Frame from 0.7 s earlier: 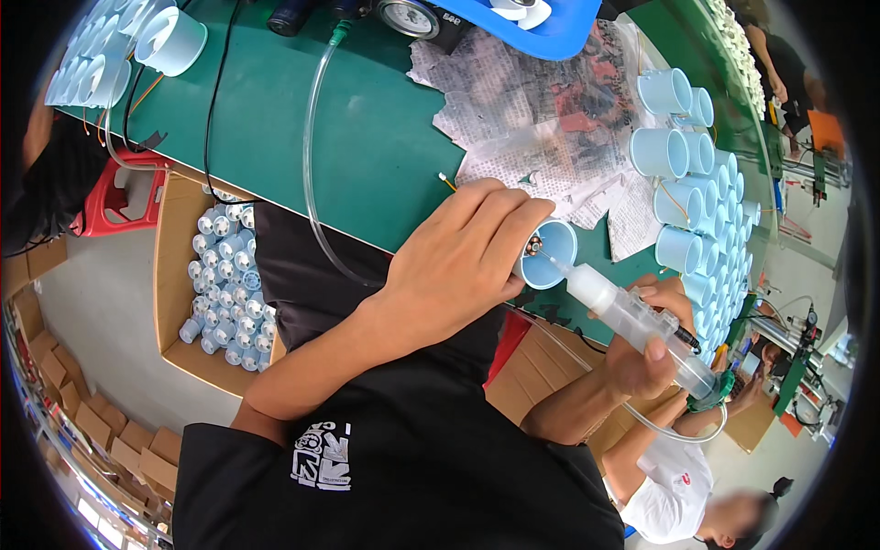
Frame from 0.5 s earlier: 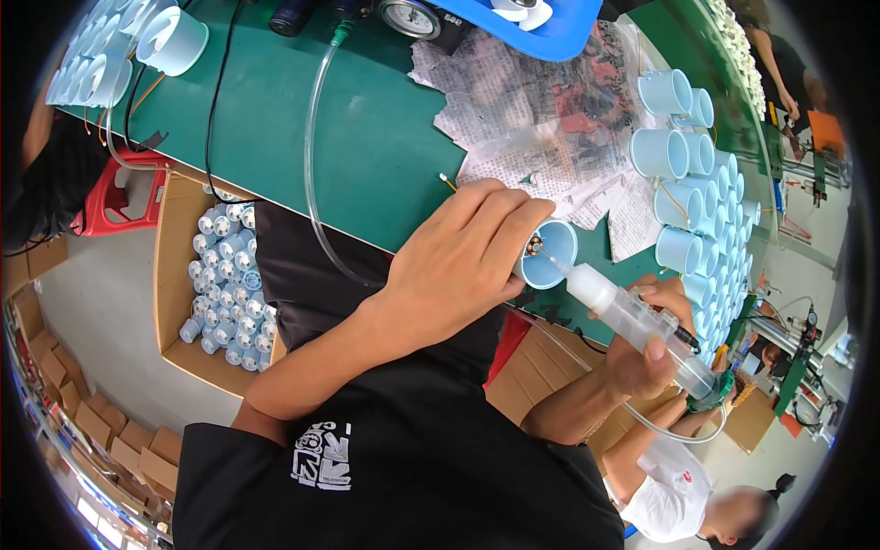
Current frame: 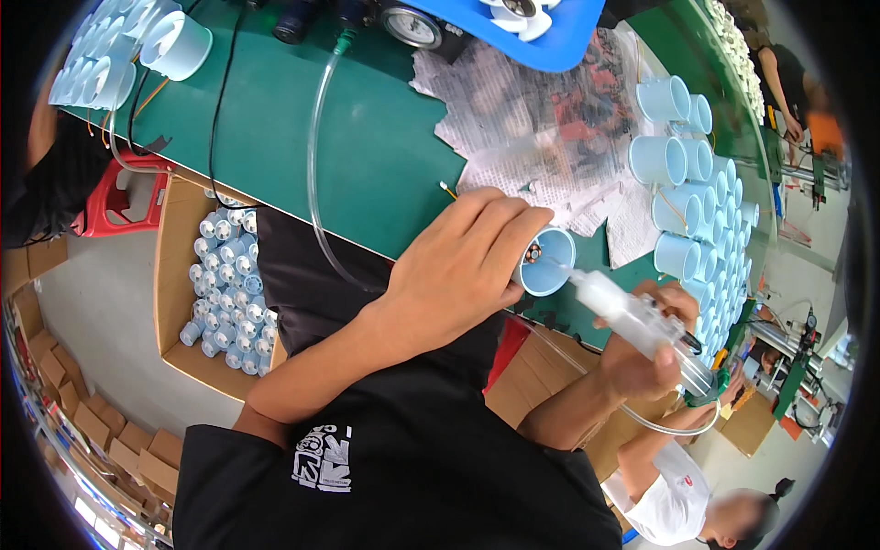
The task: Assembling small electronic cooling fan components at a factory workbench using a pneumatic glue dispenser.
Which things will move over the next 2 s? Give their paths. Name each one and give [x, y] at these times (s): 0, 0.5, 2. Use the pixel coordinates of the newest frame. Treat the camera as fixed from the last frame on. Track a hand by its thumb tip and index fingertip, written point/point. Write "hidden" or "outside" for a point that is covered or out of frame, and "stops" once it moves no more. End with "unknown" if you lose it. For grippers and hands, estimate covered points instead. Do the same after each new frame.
translucent glue dispenser syringe: [641, 327] [624, 202] hidden
right hand: [672, 356]/[666, 290] [642, 247]/[600, 220] outside

